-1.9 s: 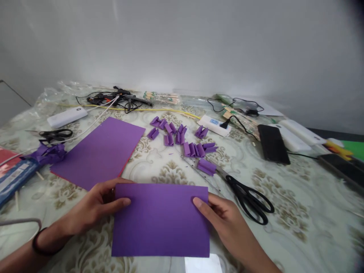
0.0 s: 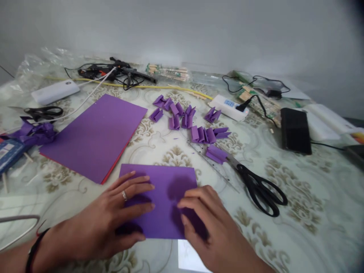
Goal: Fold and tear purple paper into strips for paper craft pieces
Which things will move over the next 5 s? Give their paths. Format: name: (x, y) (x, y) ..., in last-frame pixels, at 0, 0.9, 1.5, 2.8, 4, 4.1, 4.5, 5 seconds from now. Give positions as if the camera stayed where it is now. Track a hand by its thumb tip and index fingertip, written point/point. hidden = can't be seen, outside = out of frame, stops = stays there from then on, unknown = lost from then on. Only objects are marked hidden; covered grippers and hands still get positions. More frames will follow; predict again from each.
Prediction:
purple paper sheet: (159, 201) (160, 196) (158, 199) (155, 201) (155, 199) (156, 200) (156, 201) (155, 210)
left hand: (138, 231)/(154, 212) (145, 228)/(157, 183) (129, 217)/(142, 178) (113, 212)/(124, 179) (130, 174)/(146, 158) (132, 176)/(148, 158) (132, 175)/(149, 159) (134, 177)/(144, 172)
right hand: (188, 211)/(178, 211) (161, 238)/(149, 192) (185, 231)/(166, 192) (203, 225)/(186, 192) (166, 186)/(167, 171) (167, 187)/(166, 167) (168, 179)/(167, 169) (166, 179)/(171, 182)

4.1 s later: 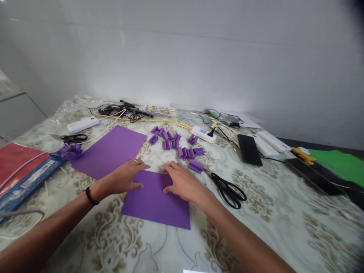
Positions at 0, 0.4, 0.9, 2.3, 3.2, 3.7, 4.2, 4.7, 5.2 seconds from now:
purple paper sheet: (156, 199) (157, 200) (157, 197) (156, 207) (163, 209) (165, 200) stops
left hand: (139, 181)/(151, 168) (139, 181)/(151, 169) (145, 172)/(150, 173) (129, 187)/(140, 168) (156, 194)/(160, 174) (155, 190)/(162, 174) (154, 188)/(162, 173) (152, 189)/(164, 169) (153, 194)/(163, 176)
right hand: (165, 190)/(163, 176) (165, 183)/(164, 176) (163, 178)/(167, 181) (196, 196)/(185, 203) (190, 183)/(190, 190) (193, 187)/(192, 196) (192, 190)/(193, 201) (194, 189)/(198, 203) (195, 187)/(201, 198)

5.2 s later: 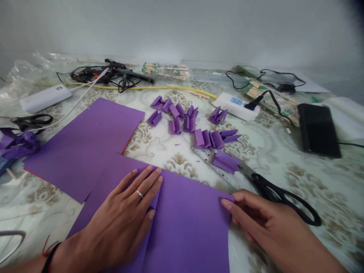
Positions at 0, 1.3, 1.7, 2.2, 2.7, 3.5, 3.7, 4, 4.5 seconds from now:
purple paper sheet: (173, 224) (175, 221) (178, 222) (180, 223) (186, 215) (192, 218) (190, 211) (192, 201) (194, 201)
right hand: (222, 200)/(230, 218) (217, 207)/(240, 230) (219, 210)/(241, 235) (217, 213)/(239, 240) (222, 206)/(245, 235) (219, 214)/(238, 238) unknown

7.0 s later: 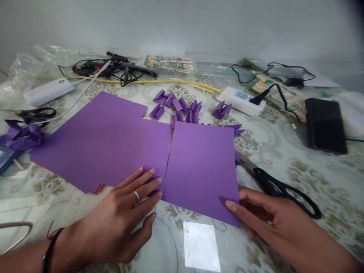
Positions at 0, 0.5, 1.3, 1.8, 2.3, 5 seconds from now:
purple paper sheet: (201, 167) (208, 167) (206, 163) (182, 190) (197, 207) (178, 222)
left hand: (149, 209)/(165, 197) (152, 203)/(165, 199) (146, 195)/(161, 173) (149, 190)/(162, 167) (154, 223)/(166, 192) unknown

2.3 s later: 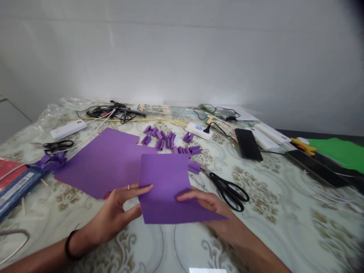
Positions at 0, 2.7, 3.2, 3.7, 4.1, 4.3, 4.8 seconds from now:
purple paper sheet: (169, 190) (163, 208) (164, 205) (167, 209) (169, 209) (170, 209) (172, 220)
right hand: (193, 216)/(178, 201) (171, 202)/(170, 205) (173, 200)/(172, 203) (178, 202)/(179, 209) (177, 203)/(175, 204) (178, 193)/(185, 181) (177, 198)/(183, 209)

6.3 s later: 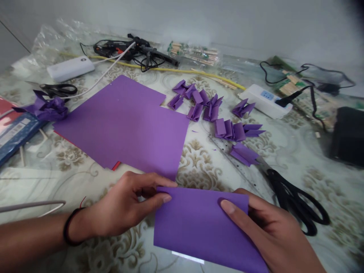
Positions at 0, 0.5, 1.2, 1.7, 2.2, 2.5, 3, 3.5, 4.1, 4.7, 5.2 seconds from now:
purple paper sheet: (205, 226) (202, 225) (200, 226) (199, 230) (188, 241) (186, 241) (188, 238) (188, 237) (186, 237) (192, 229) (191, 227)
left hand: (169, 195)/(178, 191) (167, 196)/(178, 190) (167, 195)/(177, 190) (170, 199)/(179, 194) (175, 217)/(191, 205) (173, 212)/(191, 207) (171, 209)/(186, 203) (170, 209)/(185, 202) (173, 209)/(184, 201) (170, 200)/(178, 192) (169, 198)/(177, 191)
right hand: (215, 198)/(217, 211) (216, 198)/(213, 192) (215, 199)/(212, 194) (213, 202)/(210, 197) (202, 210)/(199, 207) (201, 210)/(196, 206) (206, 209)/(200, 205) (207, 208)/(200, 205) (207, 208)/(199, 204) (216, 202)/(213, 202) (214, 204)/(212, 201)

